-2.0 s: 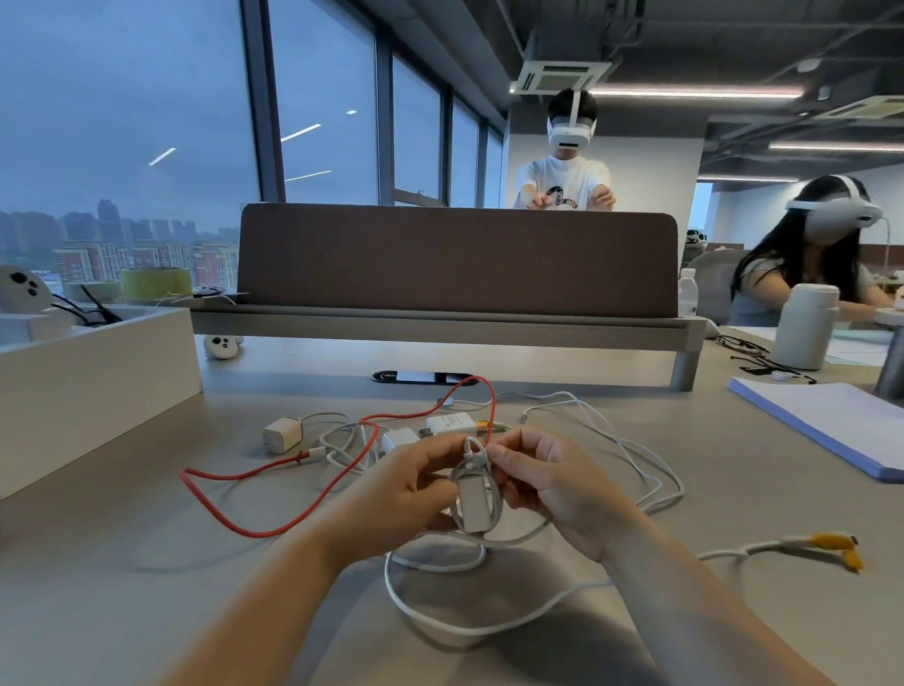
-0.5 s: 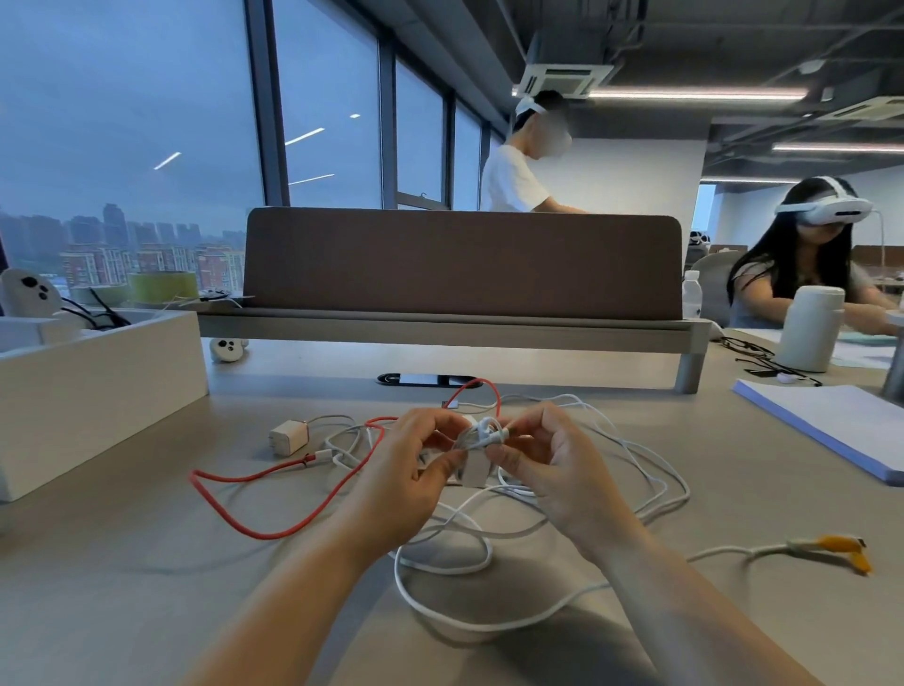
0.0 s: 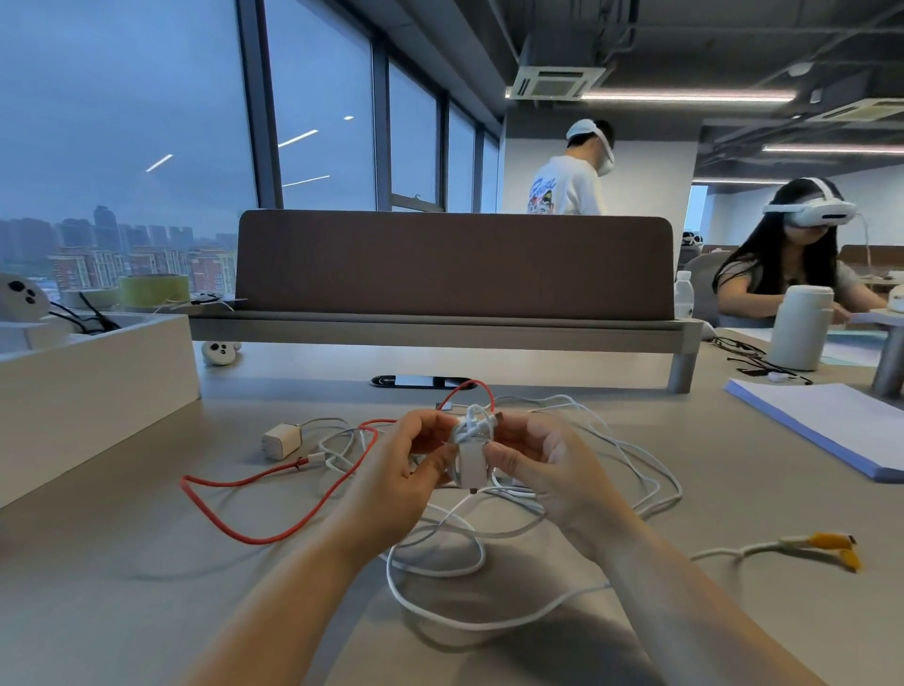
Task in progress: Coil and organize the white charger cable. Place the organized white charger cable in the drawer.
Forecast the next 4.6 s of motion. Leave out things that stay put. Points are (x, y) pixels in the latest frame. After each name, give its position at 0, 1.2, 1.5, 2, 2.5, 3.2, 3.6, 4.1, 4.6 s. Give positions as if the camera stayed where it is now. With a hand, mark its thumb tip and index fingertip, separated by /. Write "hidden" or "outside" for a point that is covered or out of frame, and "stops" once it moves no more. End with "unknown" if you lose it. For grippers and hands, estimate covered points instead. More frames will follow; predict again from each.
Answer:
white charger with coiled white cable: (473, 455) (469, 451) (431, 432) outside outside outside outside outside outside
left hand: (452, 449)/(462, 428) (479, 474)/(451, 417) (443, 452)/(408, 406) outside outside outside outside outside outside
right hand: (483, 450)/(477, 422) (486, 440)/(481, 421) (470, 421)/(465, 419) outside outside outside outside outside outside

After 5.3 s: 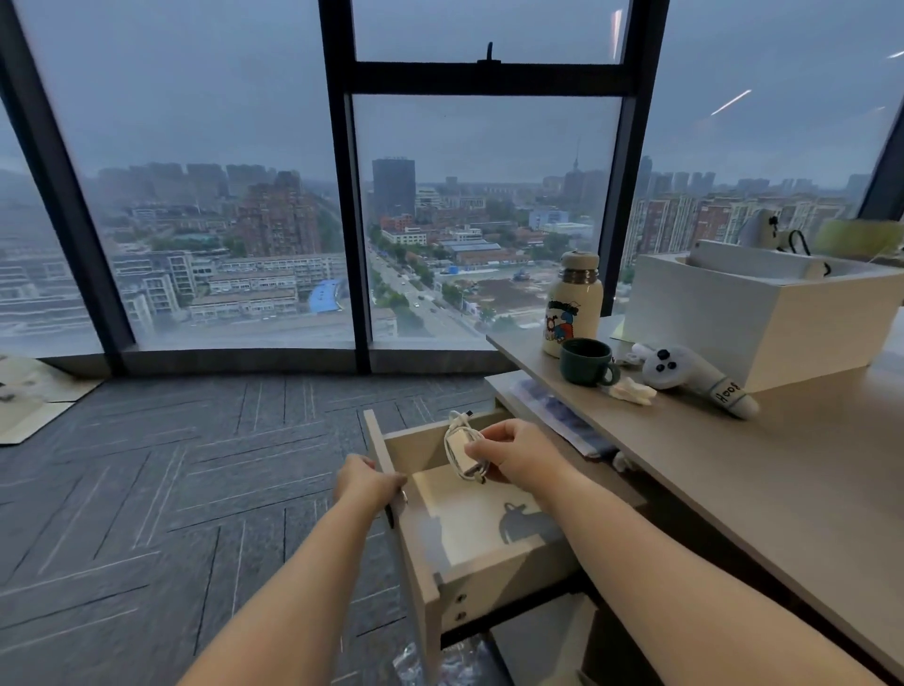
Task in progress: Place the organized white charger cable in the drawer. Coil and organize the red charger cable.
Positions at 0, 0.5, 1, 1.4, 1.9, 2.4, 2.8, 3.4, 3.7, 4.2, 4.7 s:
white charger with coiled white cable: (465, 450) (439, 468) (443, 469) (482, 477) (535, 490) (541, 500) (546, 508) (554, 522) (554, 522) hidden hidden
beige cabinet drawer: (466, 523) (426, 542) (416, 543) (437, 509) (437, 509) (437, 509) (437, 509) (437, 509) (437, 509) hidden hidden
left hand: (405, 477)/(372, 469) (316, 489)/(333, 482) (354, 473)/(353, 462) (485, 472)/(489, 479) (556, 511)/(531, 511) (531, 526)/(522, 526) (534, 531)/(524, 530) (540, 393)/(543, 397) (848, 417)/(873, 427) outside outside
right hand: (466, 448)/(474, 438) (441, 465)/(452, 454) (450, 465)/(458, 456) (480, 473)/(494, 463) (534, 512)/(538, 493) (544, 527)/(541, 509) (540, 524)/(542, 504) (568, 424)/(565, 425) (873, 415)/(849, 430) outside unknown

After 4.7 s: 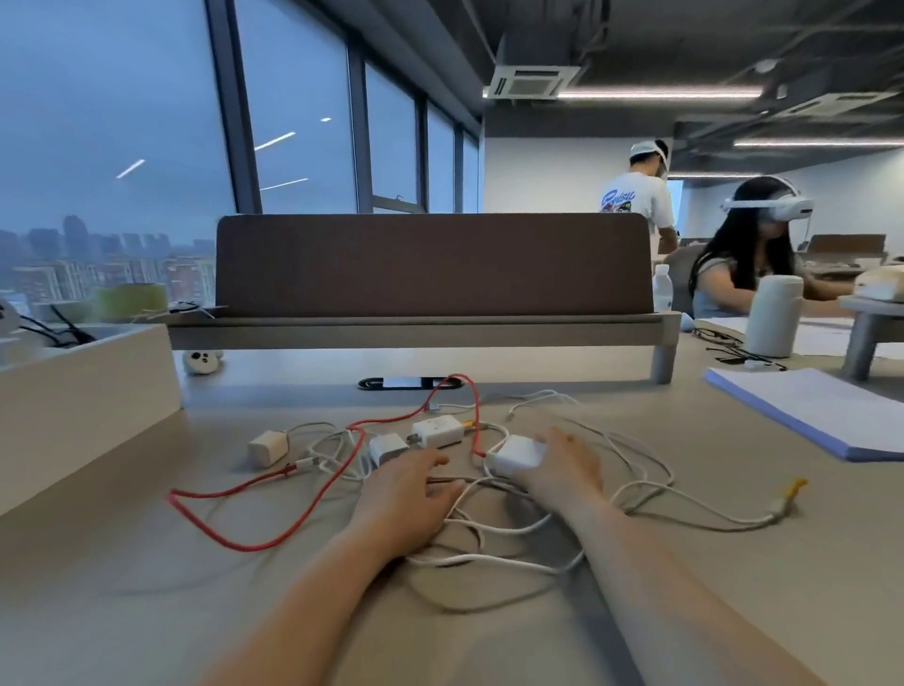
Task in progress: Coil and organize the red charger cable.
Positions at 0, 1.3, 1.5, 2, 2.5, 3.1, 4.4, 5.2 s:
white charger with red cable: (517, 457) (442, 444) (419, 429) (400, 436) (411, 442) (437, 488) (405, 427) (404, 432)
left hand: (464, 476)/(450, 450) (421, 393)/(457, 404) (388, 381)/(413, 386) (356, 390)/(359, 404) (382, 392)/(380, 416) (437, 427)/(429, 453) (367, 393)/(385, 400) (384, 402)/(372, 411)
right hand: (493, 463)/(534, 439) (478, 418)/(471, 446) (448, 455)/(440, 458) (404, 502)/(396, 487) (395, 493)/(400, 499) (445, 452)/(453, 444) (422, 476)/(419, 449) (429, 529)/(414, 499)

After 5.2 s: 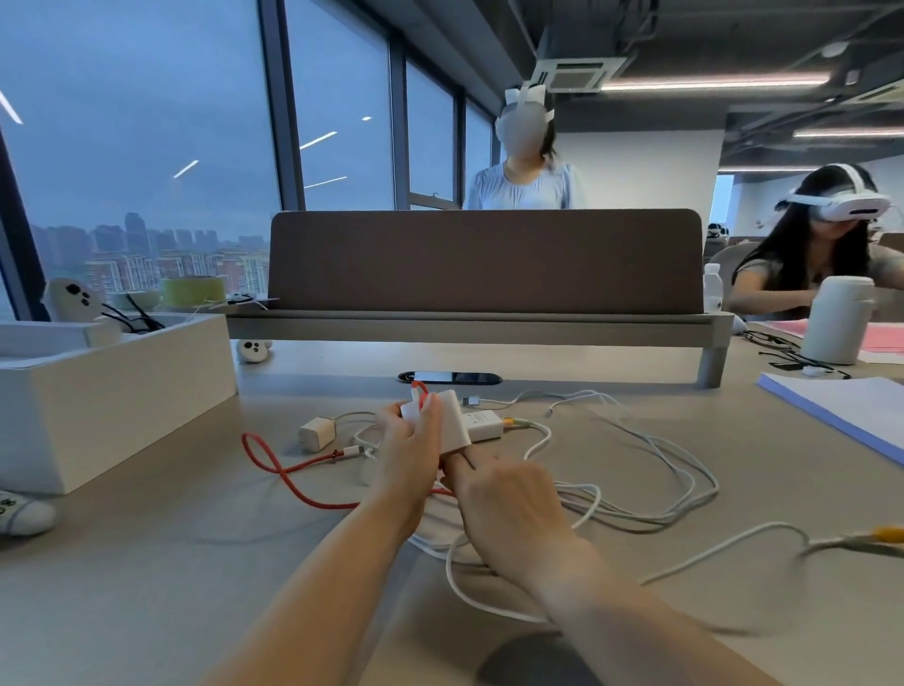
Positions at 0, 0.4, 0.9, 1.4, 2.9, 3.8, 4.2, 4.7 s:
white charger with red cable: (445, 423) (439, 421) (460, 441) (462, 464) (469, 425) (438, 421) (447, 432) (461, 449)
left hand: (431, 393)/(418, 401) (416, 384)/(408, 396) (443, 395)/(436, 403) (457, 412)/(460, 428) (445, 385)/(473, 388) (419, 381)/(416, 383) (440, 393)/(433, 395) (508, 451)/(476, 423)
right hand: (472, 517)/(458, 488) (433, 480)/(425, 462) (460, 481)/(486, 463) (475, 463)/(476, 460) (481, 424)/(478, 444) (440, 469)/(433, 461) (457, 461)/(462, 445) (481, 438)/(507, 433)

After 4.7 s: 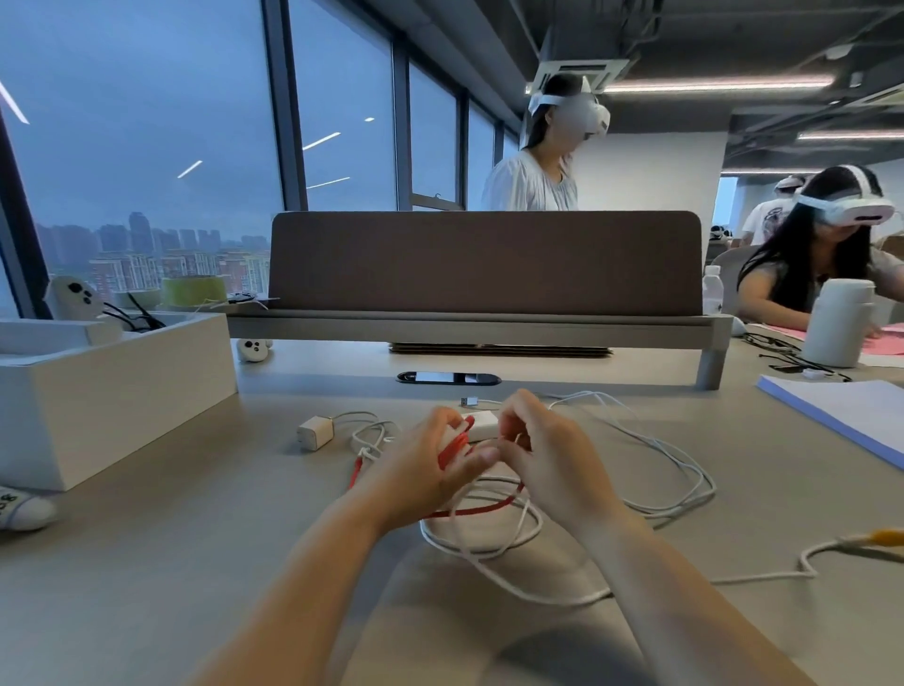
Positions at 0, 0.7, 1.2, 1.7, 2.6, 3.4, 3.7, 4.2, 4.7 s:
white charger with red cable: (456, 448) (474, 462) (467, 433) (419, 412) (431, 428) (453, 482) (453, 457) (434, 424) (417, 425)
left hand: (503, 450)/(472, 423) (488, 420)/(492, 417) (455, 393)/(474, 394) (388, 376)/(392, 380) (430, 389)/(416, 386) (487, 464)/(476, 445) (464, 415)/(464, 414) (417, 385)/(434, 392) (391, 385)/(398, 399)
right hand: (477, 438)/(502, 433) (487, 417)/(495, 426) (476, 426)/(472, 438) (440, 472)/(437, 483) (435, 467)/(429, 472) (479, 451)/(483, 445) (487, 437)/(488, 438) (466, 450)/(446, 426) (429, 480)/(424, 459)

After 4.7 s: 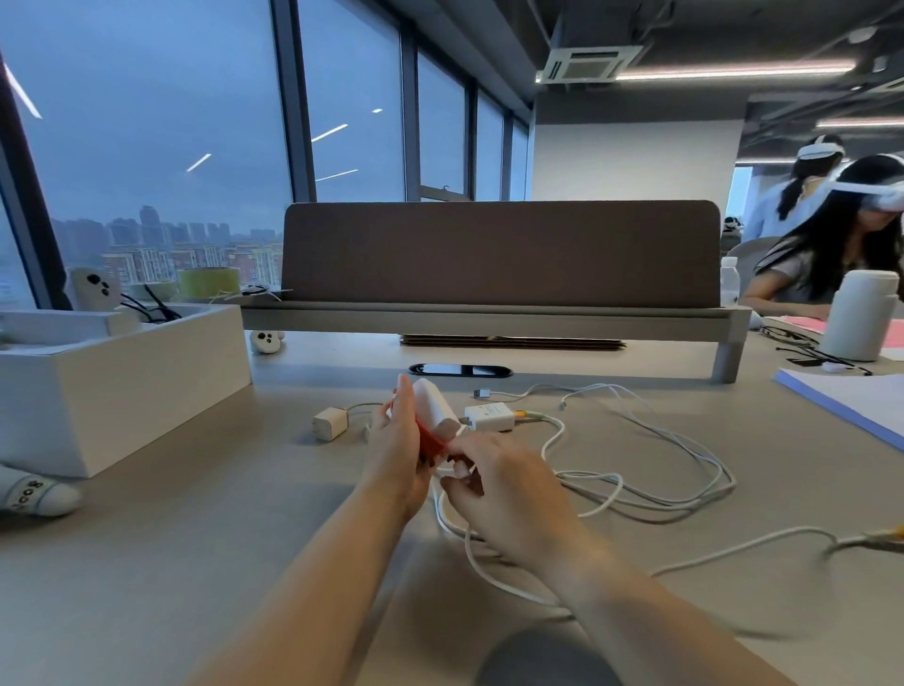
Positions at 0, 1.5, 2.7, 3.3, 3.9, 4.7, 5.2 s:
white charger with red cable: (434, 416) (486, 433) (496, 446) (497, 425) (488, 416) (487, 419) (488, 410)
left hand: (407, 376)/(413, 391) (514, 414)/(514, 417) (522, 437)/(510, 432) (528, 452)/(503, 402) (519, 440)/(495, 391) (518, 441)/(496, 395) (515, 427)/(487, 387)
right hand: (446, 470)/(441, 450) (509, 401)/(511, 395) (531, 388)/(525, 391) (536, 385)/(534, 381) (516, 403)/(516, 405) (509, 405)/(508, 409) (524, 389)/(517, 396)

